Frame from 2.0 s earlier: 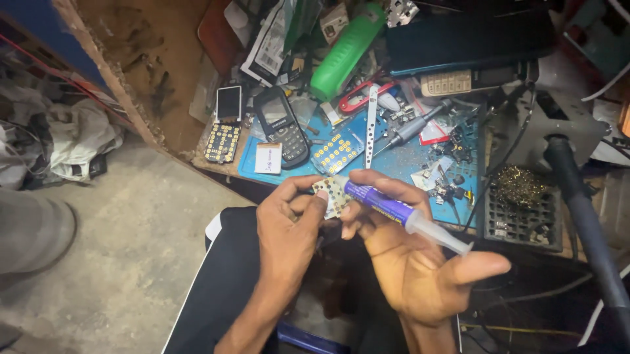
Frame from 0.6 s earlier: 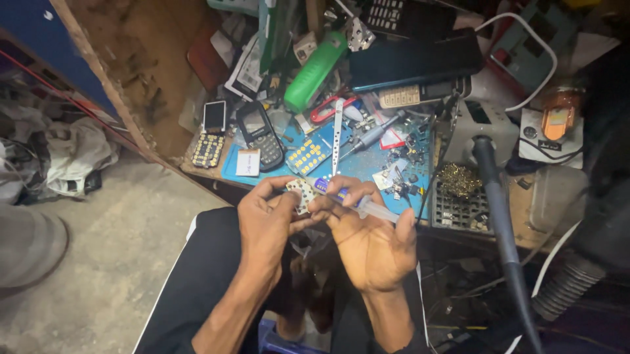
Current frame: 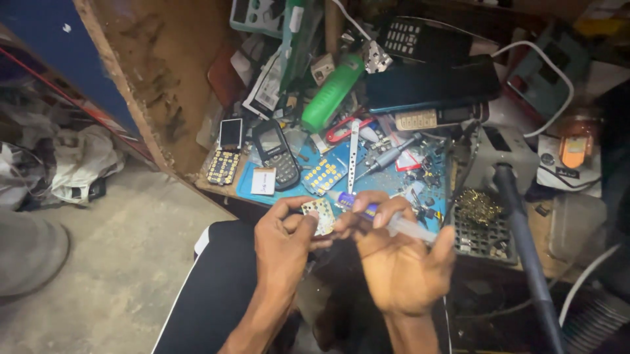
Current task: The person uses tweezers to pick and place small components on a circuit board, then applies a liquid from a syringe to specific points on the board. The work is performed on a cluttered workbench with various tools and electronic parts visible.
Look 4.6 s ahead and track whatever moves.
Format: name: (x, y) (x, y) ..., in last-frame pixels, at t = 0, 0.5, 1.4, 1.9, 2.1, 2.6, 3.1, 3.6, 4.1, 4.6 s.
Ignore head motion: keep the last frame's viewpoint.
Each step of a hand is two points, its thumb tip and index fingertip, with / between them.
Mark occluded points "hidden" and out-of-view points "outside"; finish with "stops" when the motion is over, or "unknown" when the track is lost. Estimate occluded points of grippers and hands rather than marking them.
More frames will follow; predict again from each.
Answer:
syringe with purple label: (382, 217) (371, 179) (370, 210) (368, 209) (367, 208) (366, 209) (367, 208) (367, 209) (375, 204) (366, 208)
left hand: (314, 213)/(313, 201) (311, 215)/(313, 205) (308, 211)/(309, 202) (310, 212)/(308, 202) (310, 209)/(305, 201) (311, 209)/(300, 197) (300, 204)/(302, 198) (300, 202)/(302, 197) (304, 209)/(303, 197) (304, 211)/(302, 198)
right hand: (456, 229)/(379, 229) (447, 160)/(370, 186) (441, 208)/(371, 230) (435, 206)/(371, 233) (432, 205)/(369, 231) (430, 206)/(365, 233) (430, 200)/(367, 231) (428, 201)/(370, 235) (445, 200)/(377, 226) (434, 206)/(367, 229)

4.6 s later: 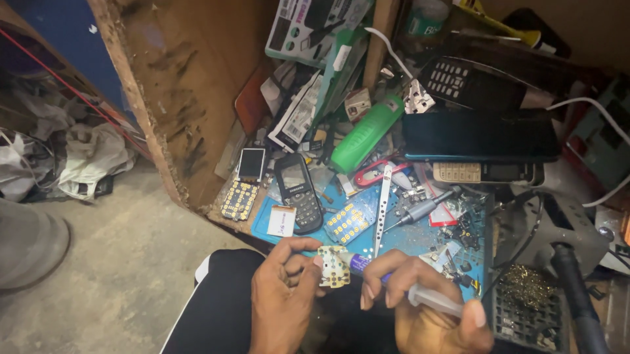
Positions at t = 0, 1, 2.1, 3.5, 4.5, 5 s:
syringe with purple label: (396, 282) (388, 289) (388, 292) (412, 297) (409, 297) (404, 300)
right hand: (483, 302)/(393, 305) (470, 311)/(381, 310) (471, 310)/(384, 308) (500, 314)/(412, 320) (495, 318)/(408, 321) (485, 323)/(406, 318)

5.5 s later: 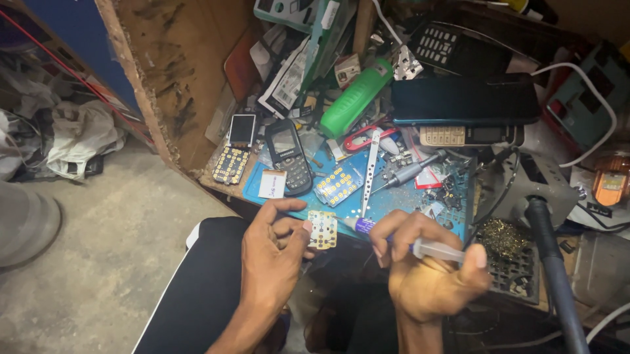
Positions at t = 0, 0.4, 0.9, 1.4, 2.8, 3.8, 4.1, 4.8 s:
syringe with purple label: (401, 240) (407, 239) (390, 240) (385, 241) (389, 240) (394, 244) (392, 244) (403, 243)
right hand: (487, 251)/(401, 261) (496, 250)/(404, 257) (470, 246)/(387, 255) (461, 245)/(385, 260) (468, 249)/(386, 259) (473, 252)/(396, 264) (469, 250)/(395, 267) (493, 249)/(403, 262)

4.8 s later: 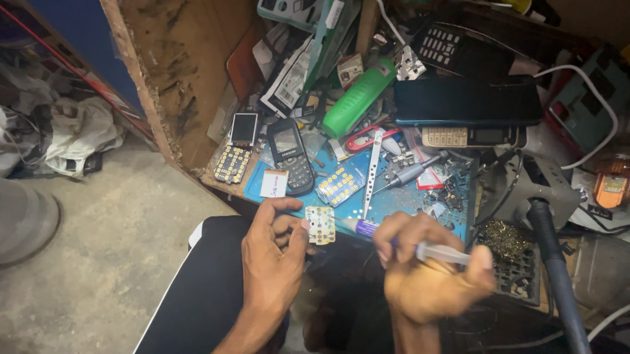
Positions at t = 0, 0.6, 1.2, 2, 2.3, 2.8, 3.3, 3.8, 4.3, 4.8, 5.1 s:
syringe with purple label: (405, 243) (395, 243) (375, 241) (373, 243) (383, 240) (392, 242) (380, 242) stops
right hand: (494, 250)/(404, 262) (482, 253)/(397, 256) (453, 247)/(375, 256) (448, 247)/(373, 259) (462, 247)/(381, 255) (481, 247)/(392, 259) (459, 246)/(378, 256) (456, 250)/(378, 261) stops

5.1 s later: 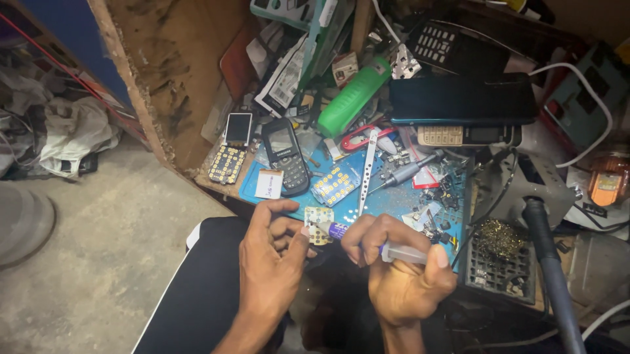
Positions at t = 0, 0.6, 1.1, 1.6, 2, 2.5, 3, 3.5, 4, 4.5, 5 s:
syringe with purple label: (372, 246) (374, 240) (386, 244) (383, 246) (381, 246) (382, 241) (408, 245) (399, 246) (394, 248) (387, 254) (401, 247)
right hand: (450, 249)/(375, 260) (457, 245)/(379, 256) (467, 250)/(390, 258) (459, 248)/(386, 260) (457, 249)/(382, 261) (464, 247)/(385, 254) (500, 258)/(410, 262) (480, 253)/(400, 262) (476, 253)/(398, 262) (467, 264)/(389, 268) (484, 253)/(400, 263)

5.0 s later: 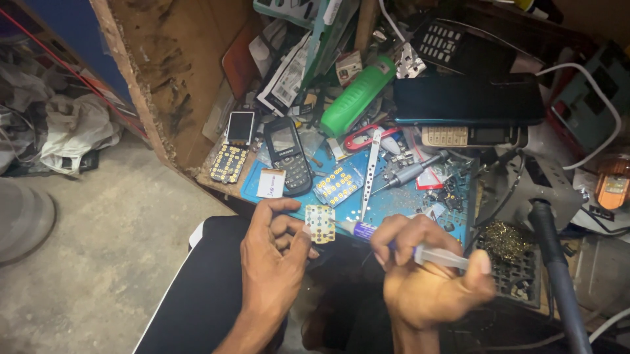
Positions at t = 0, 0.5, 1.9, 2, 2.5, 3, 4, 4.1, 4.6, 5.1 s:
syringe with purple label: (403, 247) (402, 248) (403, 248) (402, 247) (397, 246) (387, 246) (390, 245) (396, 244) (390, 244) (379, 244)
right hand: (487, 254)/(401, 262) (490, 261)/(405, 266) (490, 256)/(404, 266) (490, 256)/(404, 263) (487, 258)/(401, 262) (468, 253)/(390, 261) (471, 248)/(394, 263) (482, 248)/(398, 260) (472, 250)/(390, 258) (462, 250)/(381, 262)

